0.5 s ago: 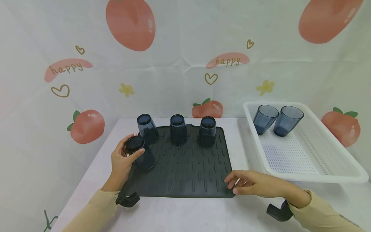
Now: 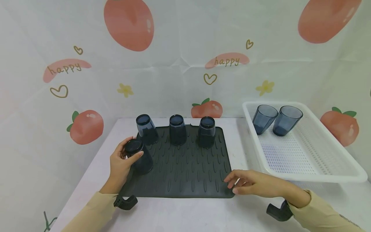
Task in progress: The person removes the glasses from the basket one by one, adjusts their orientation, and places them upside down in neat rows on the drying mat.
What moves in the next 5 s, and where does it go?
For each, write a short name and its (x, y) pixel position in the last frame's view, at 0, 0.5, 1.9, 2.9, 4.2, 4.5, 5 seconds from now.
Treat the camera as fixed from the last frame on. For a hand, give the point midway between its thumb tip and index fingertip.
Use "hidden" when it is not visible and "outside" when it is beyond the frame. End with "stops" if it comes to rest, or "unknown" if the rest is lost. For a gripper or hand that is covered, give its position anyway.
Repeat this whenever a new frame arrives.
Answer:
left hand: (134, 145) (134, 147) (134, 148) (131, 145) (144, 142) (162, 151) (184, 165)

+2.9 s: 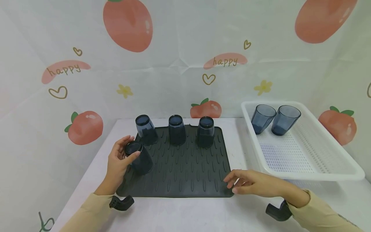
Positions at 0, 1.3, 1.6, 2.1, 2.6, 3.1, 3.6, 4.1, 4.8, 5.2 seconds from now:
left hand: (131, 145) (144, 142) (161, 151) (183, 165) (196, 184) (197, 191) stops
right hand: (229, 189) (229, 190) (229, 190) (229, 190) (229, 189) (228, 183) (238, 148) (270, 96) (292, 89) (297, 94)

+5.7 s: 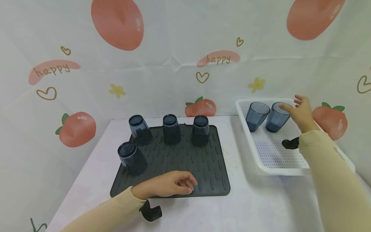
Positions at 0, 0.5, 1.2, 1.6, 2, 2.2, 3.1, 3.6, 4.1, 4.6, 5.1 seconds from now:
blue translucent drinking glass: (278, 117) (278, 117) (278, 117) (277, 117) (277, 117) (278, 117) (283, 124) (283, 120) (283, 115) (280, 108) (265, 112)
right hand: (289, 98) (287, 104) (282, 106) (281, 107) (282, 107) (282, 108) (286, 111) (291, 106) (294, 100) (291, 96) (279, 103)

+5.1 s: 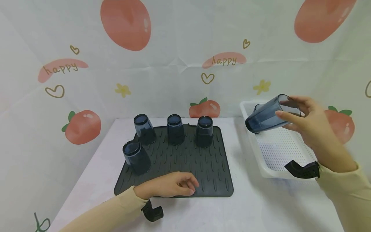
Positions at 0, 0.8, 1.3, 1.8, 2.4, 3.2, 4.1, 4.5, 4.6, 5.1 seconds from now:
blue translucent drinking glass: (272, 115) (247, 131) (237, 141) (230, 151) (224, 155) (220, 157) (217, 156) (217, 157) (216, 157) (211, 159)
left hand: (194, 192) (194, 192) (194, 192) (196, 183) (200, 163) (207, 164) (208, 164) (207, 163) (207, 163) (200, 163)
right hand: (285, 106) (253, 121) (242, 130) (233, 141) (228, 147) (225, 148) (223, 146) (223, 147) (223, 147) (224, 152)

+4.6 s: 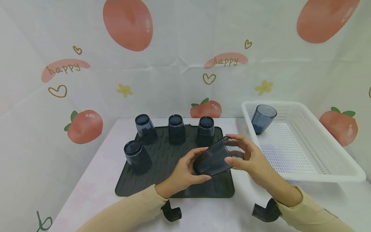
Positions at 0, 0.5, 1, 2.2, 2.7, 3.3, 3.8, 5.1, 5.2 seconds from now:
blue translucent drinking glass: (217, 157) (212, 159) (209, 160) (201, 163) (199, 162) (194, 160) (186, 156) (175, 155) (175, 156)
left hand: (207, 164) (201, 164) (196, 161) (191, 157) (189, 156) (187, 153) (181, 148) (172, 145) (172, 145)
right hand: (224, 148) (225, 153) (228, 156) (225, 182) (224, 186) (224, 188) (224, 190) (223, 193) (223, 193)

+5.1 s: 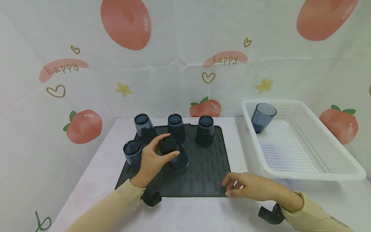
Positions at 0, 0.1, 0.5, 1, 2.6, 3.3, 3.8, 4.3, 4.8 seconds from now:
left hand: (171, 145) (171, 145) (172, 146) (174, 147) (176, 149) (177, 150) (176, 150) (175, 148) (173, 142)

